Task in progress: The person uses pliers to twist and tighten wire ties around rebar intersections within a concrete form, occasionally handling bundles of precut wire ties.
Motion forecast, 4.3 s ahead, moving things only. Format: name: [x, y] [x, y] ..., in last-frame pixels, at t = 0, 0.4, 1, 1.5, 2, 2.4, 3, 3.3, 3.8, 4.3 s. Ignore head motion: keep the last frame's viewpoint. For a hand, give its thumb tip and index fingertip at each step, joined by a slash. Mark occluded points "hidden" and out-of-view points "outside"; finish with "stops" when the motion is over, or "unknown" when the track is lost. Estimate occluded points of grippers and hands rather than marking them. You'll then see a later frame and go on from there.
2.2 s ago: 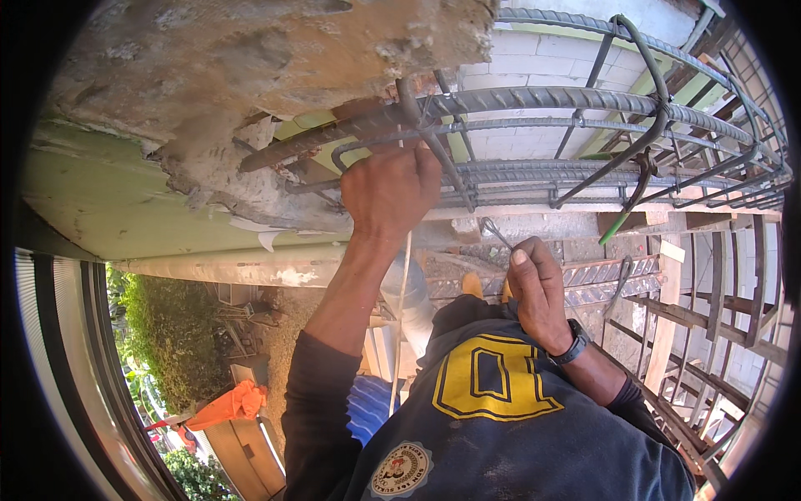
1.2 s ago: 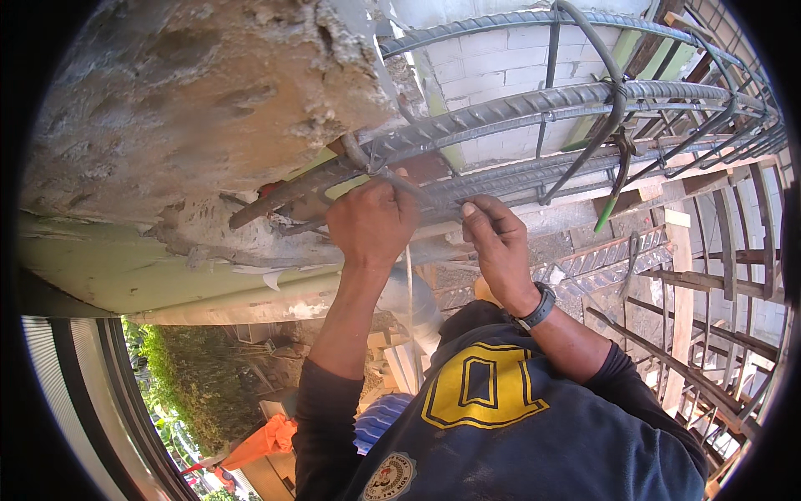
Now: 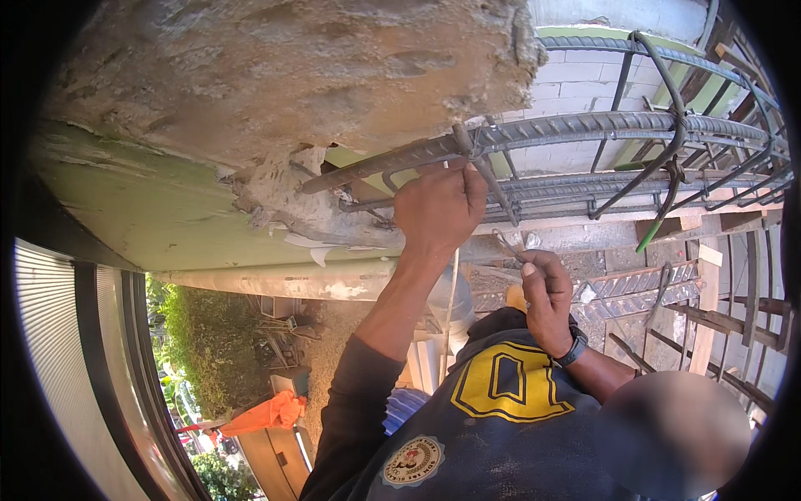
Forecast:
folded wire tie: [506, 244] [400, 239] hidden hidden hidden hidden hidden [371, 215] [394, 257] [395, 264]
left hand: [473, 168]/[465, 188] [477, 171]/[466, 190] [484, 164]/[470, 193] [481, 166]/[469, 191] [459, 178]/[450, 178] [348, 218]/[330, 199] [365, 217]/[332, 191] [358, 236]/[345, 217] [360, 333]/[386, 343] [393, 355]/[392, 383]
right hand: [526, 267]/[518, 257] [418, 264]/[412, 253] [378, 223]/[373, 213] [374, 213]/[370, 213] [369, 218]/[367, 217] [365, 219]/[358, 204] [359, 218]/[356, 195] [378, 240]/[374, 234] [397, 274]/[393, 275] [405, 285]/[398, 287]

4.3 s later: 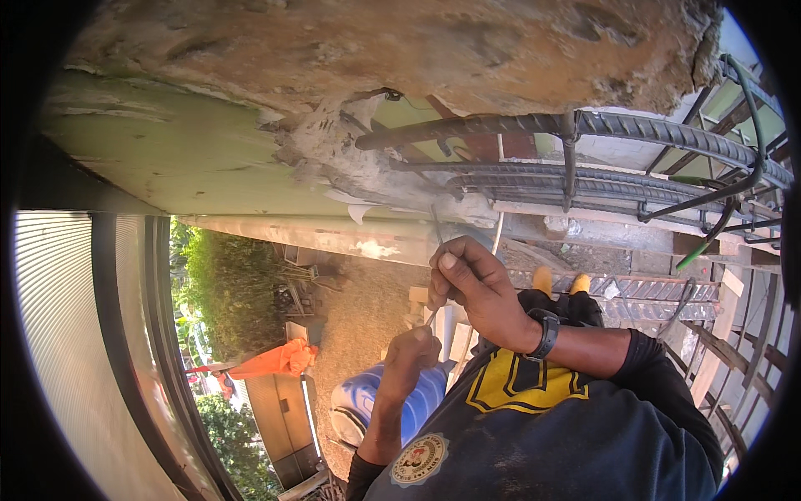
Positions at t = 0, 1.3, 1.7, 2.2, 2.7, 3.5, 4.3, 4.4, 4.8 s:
folded wire tie: [438, 234] [437, 253] [434, 195] hidden hidden [415, 196] [409, 235] [413, 236] [415, 248]
left hand: [423, 328]/[416, 356] [416, 239]/[418, 233] [416, 203]/[392, 183] [405, 187]/[377, 154] [406, 178]/[383, 150] [415, 213]/[402, 194] [410, 241]/[412, 243] [408, 251]/[411, 254] [405, 268]/[411, 270]
right hand: [449, 259]/[441, 260] [464, 273]/[450, 263] [448, 223]/[440, 215] [418, 189]/[417, 172] [409, 182]/[404, 153] [427, 226]/[420, 210] [410, 221]/[431, 185] [409, 208]/[426, 180] [407, 193]/[419, 175]

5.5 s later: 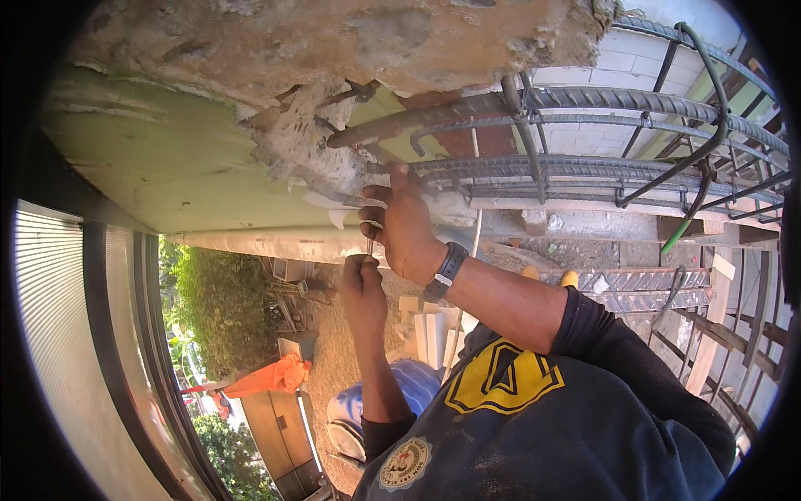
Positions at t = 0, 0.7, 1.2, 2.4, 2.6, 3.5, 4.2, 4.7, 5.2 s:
folded wire tie: [372, 243] [496, 256] [573, 220] hidden hidden [525, 201] [526, 225] [520, 225] [521, 198]
left hand: [368, 263]/[373, 266] [495, 259]/[496, 258] [515, 129]/[485, 161] [505, 139]/[497, 137] [507, 150]/[495, 151] [525, 217]/[516, 202] [513, 214]/[519, 191] [517, 225]/[525, 226] [510, 208]/[508, 187]
right hand: [398, 165]/[387, 171] [536, 265]/[522, 258] [572, 231]/[560, 227] [540, 172]/[527, 156] [538, 170]/[526, 153] [543, 223]/[540, 191] [532, 209]/[541, 207] stops

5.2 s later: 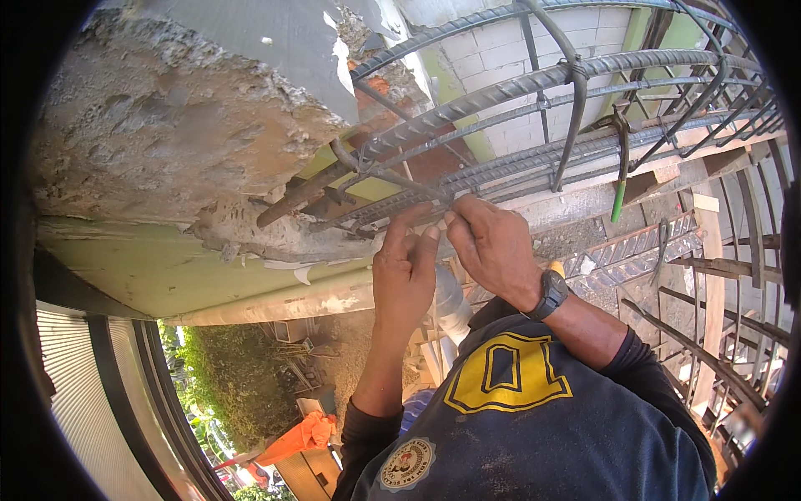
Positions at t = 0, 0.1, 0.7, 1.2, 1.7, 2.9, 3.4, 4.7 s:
left hand: [433, 231]/[429, 212] [433, 234]/[424, 206] [436, 245]/[410, 208] [430, 230]/[438, 233] [414, 215]/[421, 228] [437, 218]/[451, 236] stops
right hand: [453, 220]/[463, 219] [454, 221]/[462, 219] [464, 218]/[459, 227] [459, 234]/[456, 240] [477, 206]/[475, 212] [464, 207]/[456, 205] [477, 236]/[462, 216] [465, 225]/[463, 216]

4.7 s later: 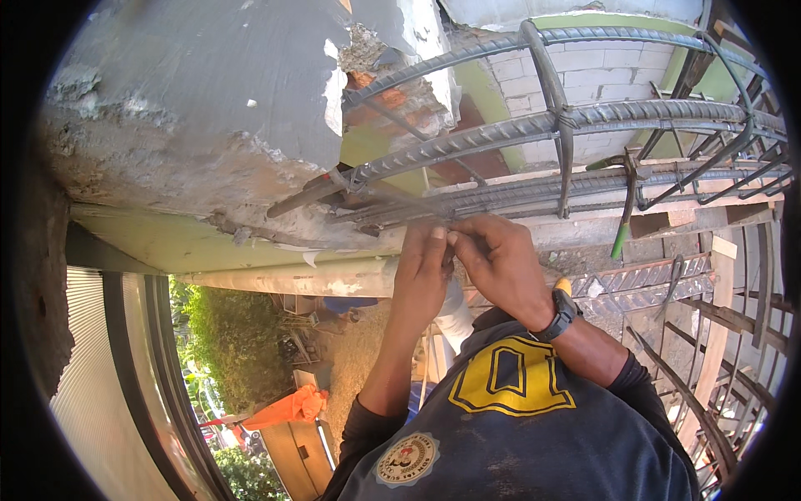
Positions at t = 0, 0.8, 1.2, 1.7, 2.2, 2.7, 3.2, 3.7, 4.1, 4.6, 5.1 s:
green-handled pliers: [628, 205] [628, 205] [628, 205] [628, 205] [628, 205] [628, 205] [700, 234] [577, 279] [486, 309] [483, 301] [480, 299]
folded wire tie: [446, 223] [445, 228] [447, 225] [445, 222] [448, 222] [458, 228] [468, 233] [468, 233] [468, 233] [467, 240] [462, 238]
left hand: [437, 229]/[448, 243] [473, 256]/[454, 242] [415, 188]/[412, 186] [435, 161]/[422, 173] [427, 153]/[411, 177] [407, 166]/[395, 183] [424, 158]/[407, 185] [422, 162]/[413, 171] [431, 158]/[421, 167] stops
right hand: [461, 238]/[461, 230] [462, 241]/[463, 226] [452, 226]/[469, 231] [448, 230]/[461, 229] [451, 224]/[444, 232] [585, 264]/[605, 256] [644, 240]/[631, 238] [585, 347]/[583, 320] [499, 360]/[494, 335] [491, 357]/[494, 327] [488, 364]/[490, 333]

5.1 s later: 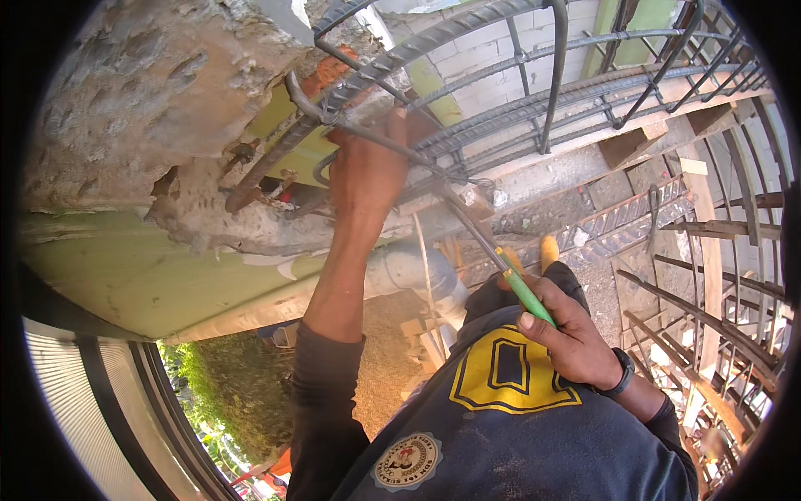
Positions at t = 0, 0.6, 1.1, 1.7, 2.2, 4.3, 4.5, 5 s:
green-handled pliers: [492, 250] [483, 243] [470, 240] [481, 228] [462, 215] [480, 222] [472, 225] [465, 213]
left hand: [396, 115]/[387, 143] [394, 115]/[385, 146] [395, 114]/[384, 143] [398, 114]/[384, 146] [399, 116]/[387, 145] [393, 122]/[384, 155] [397, 128]/[385, 162] [399, 128]/[386, 164]
right hand: [522, 323]/[511, 290] [505, 306]/[495, 276] [481, 295]/[494, 254] [498, 277]/[508, 249] [461, 241]/[469, 231] [494, 260]/[505, 239] [485, 257]/[496, 247] [477, 233]/[479, 219]

